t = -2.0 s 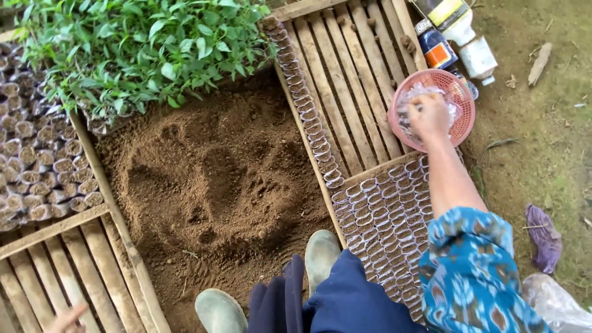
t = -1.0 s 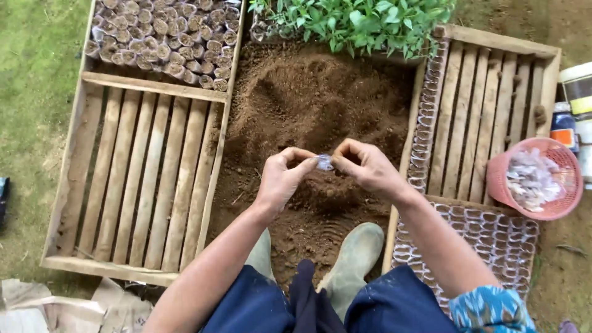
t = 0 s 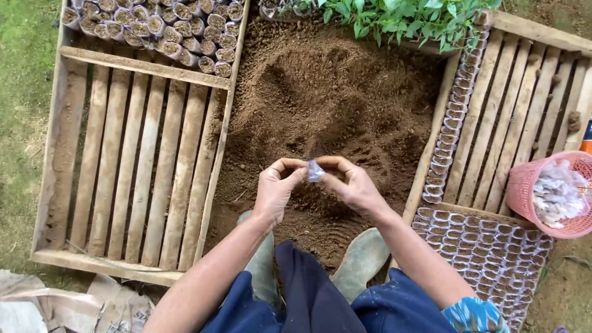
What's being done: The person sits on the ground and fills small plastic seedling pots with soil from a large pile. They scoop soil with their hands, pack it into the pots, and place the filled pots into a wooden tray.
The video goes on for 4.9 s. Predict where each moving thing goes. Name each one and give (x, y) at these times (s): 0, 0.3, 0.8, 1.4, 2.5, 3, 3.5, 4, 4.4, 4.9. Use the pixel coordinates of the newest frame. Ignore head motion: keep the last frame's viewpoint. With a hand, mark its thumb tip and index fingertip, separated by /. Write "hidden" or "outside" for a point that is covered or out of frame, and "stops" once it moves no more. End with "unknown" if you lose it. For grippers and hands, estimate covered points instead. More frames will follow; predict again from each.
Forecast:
small clear plastic seedling bag: (314, 171) (315, 172) (320, 174) (319, 182) (316, 179) (314, 179) (318, 187) (316, 187) (313, 192) (317, 184)
left hand: (311, 166)/(308, 162) (303, 167)/(303, 170) (310, 173)/(310, 173) (316, 173)/(317, 169) (315, 177)/(305, 160) (318, 186)/(310, 167) (312, 190)/(313, 185) (308, 188)/(307, 185) (303, 194)/(311, 193) (308, 187)/(316, 182)
right hand: (323, 175)/(318, 160) (331, 166)/(320, 170) (326, 176)/(325, 173) (326, 178)/(325, 177) (315, 192)/(322, 181) (326, 186)/(325, 183) (327, 186)/(324, 179) (325, 193)/(324, 191) (319, 199)/(318, 194) (385, 182)/(391, 164)

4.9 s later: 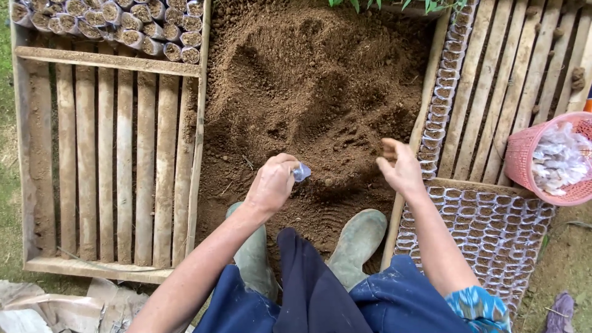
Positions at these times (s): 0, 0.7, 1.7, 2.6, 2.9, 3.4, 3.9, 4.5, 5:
small clear plastic seedling bag: (301, 172) (311, 161) (313, 158) (314, 167) (312, 164) (311, 161) stops
left hand: (292, 175)/(299, 170) (302, 166)/(311, 158) (305, 168)/(316, 155) (307, 169)/(316, 165) (305, 169)/(314, 162) (307, 170)/(316, 159) (311, 172)/(316, 160) (304, 168)/(314, 163) (303, 165)/(313, 156)
right hand: (373, 163)/(378, 144) (344, 166)/(341, 153) (325, 168)/(317, 165) (329, 168)/(324, 166) (368, 173)/(371, 163) (334, 175)/(335, 159) (328, 173)/(317, 164) (337, 157)/(328, 150) (337, 178)/(330, 165)

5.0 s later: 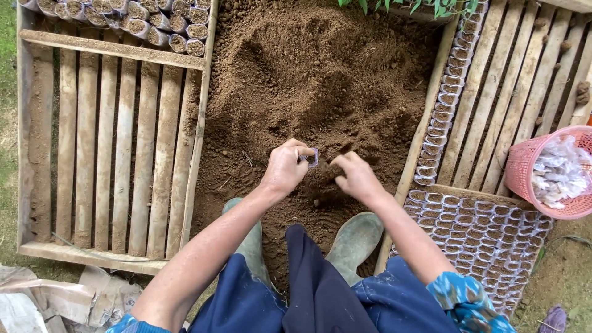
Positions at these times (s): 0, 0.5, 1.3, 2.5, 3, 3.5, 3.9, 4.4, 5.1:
small clear plastic seedling bag: (311, 157) (305, 155) (318, 150) (306, 158) (314, 160) (311, 163) (311, 169) (304, 154) (312, 157)
left hand: (304, 163)/(314, 154) (308, 166)/(314, 155) (315, 173)/(320, 131) (320, 169)/(321, 149) (325, 171)/(327, 150) (327, 173)/(329, 151) (322, 180)/(326, 164) (317, 169)/(320, 143) (321, 172)/(323, 145)
right hand: (337, 177)/(331, 164) (330, 169)/(316, 154) (326, 159)/(325, 152) (331, 194)/(328, 174) (371, 135)/(353, 141) (334, 163)/(317, 156) (318, 174)/(316, 169) (360, 163)/(356, 150) (348, 167)/(342, 159)

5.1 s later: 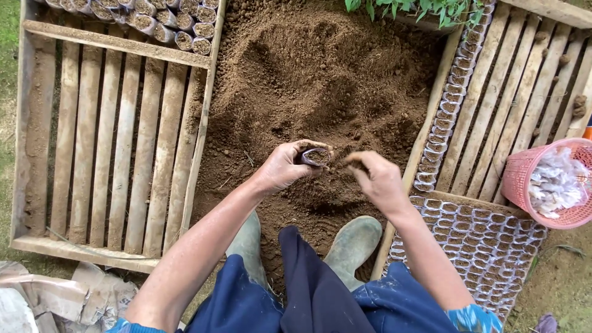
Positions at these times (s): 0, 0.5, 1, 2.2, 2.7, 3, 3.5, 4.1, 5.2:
small clear plastic seedling bag: (315, 158) (316, 166) (318, 169) (316, 166) (315, 156) (309, 157) (312, 157) (314, 161) (320, 175)
left hand: (324, 173)/(327, 146) (329, 182)/(334, 153) (323, 185)/(333, 157) (319, 169)/(329, 157) (325, 179)/(334, 159) (318, 174)/(329, 145) (323, 172)/(332, 143) (324, 177)/(333, 149) (316, 168)/(334, 153)
right hand: (350, 169)/(345, 162) (343, 163)/(323, 162) (330, 179)/(320, 172) (324, 183)/(322, 165) (341, 163)/(322, 162) (366, 162)/(363, 152) (346, 179)/(339, 174) (351, 162)/(318, 155) (329, 176)/(324, 178)

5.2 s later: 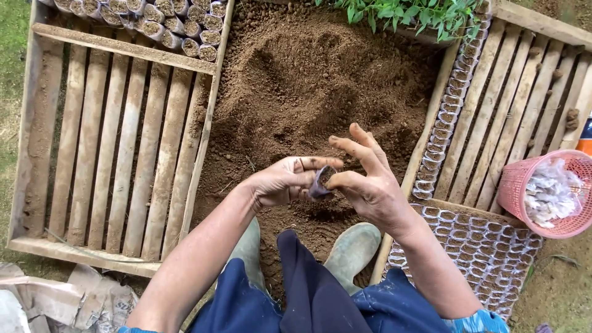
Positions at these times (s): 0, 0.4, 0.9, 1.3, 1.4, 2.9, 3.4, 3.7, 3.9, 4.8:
small clear plastic seedling bag: (322, 182) (318, 168) (321, 176) (306, 155) (311, 157) (315, 171) (308, 149) (315, 162) (316, 166) (315, 175)
left hand: (318, 175)/(336, 161) (317, 170)/(325, 152) (319, 178)/(328, 158) (308, 172)/(315, 147) (315, 176)/(319, 152) (326, 186)/(332, 160) (312, 162)/(315, 134) (316, 171)/(319, 149) (320, 176)/(323, 152) (324, 184)/(327, 164)
right hand: (331, 183)/(326, 185) (334, 188)/(327, 174) (344, 182)/(346, 143) (344, 176)/(336, 166) (340, 168)/(333, 152) (349, 184)/(314, 170) (340, 164)/(326, 157) (330, 180)/(326, 178) (343, 173)/(338, 168) (343, 188)/(312, 170)

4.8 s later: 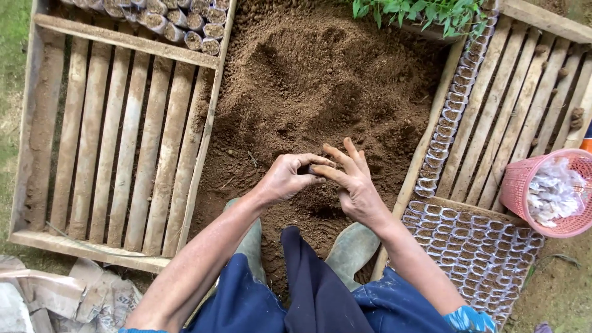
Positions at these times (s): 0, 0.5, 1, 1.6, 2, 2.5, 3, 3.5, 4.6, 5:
small clear plastic seedling bag: (316, 170) (324, 167) (324, 177) (325, 178) (412, 172) (440, 187) (438, 189) (436, 188) (444, 192) (444, 192)
small clear plastic seedling bag: hidden hidden hidden hidden hidden hidden hidden hidden (579, 186) (366, 171)
left hand: (325, 180)/(328, 160) (316, 171)/(328, 151) (311, 180)/(321, 172) (313, 191)/(317, 172) (307, 192)/(309, 167) (304, 191)/(305, 167) (305, 192)/(307, 168) (309, 192)/(311, 168) (294, 165)/(295, 144) (340, 170)/(346, 154)
right hand: (344, 184)/(313, 166) (327, 175)/(324, 172) (341, 169)/(341, 169) (324, 188)/(322, 163) (406, 184)/(407, 166) (436, 194)/(434, 181) (442, 205)/(430, 186) (442, 204)/(429, 185) (574, 184)/(589, 181) (375, 165)/(376, 161)

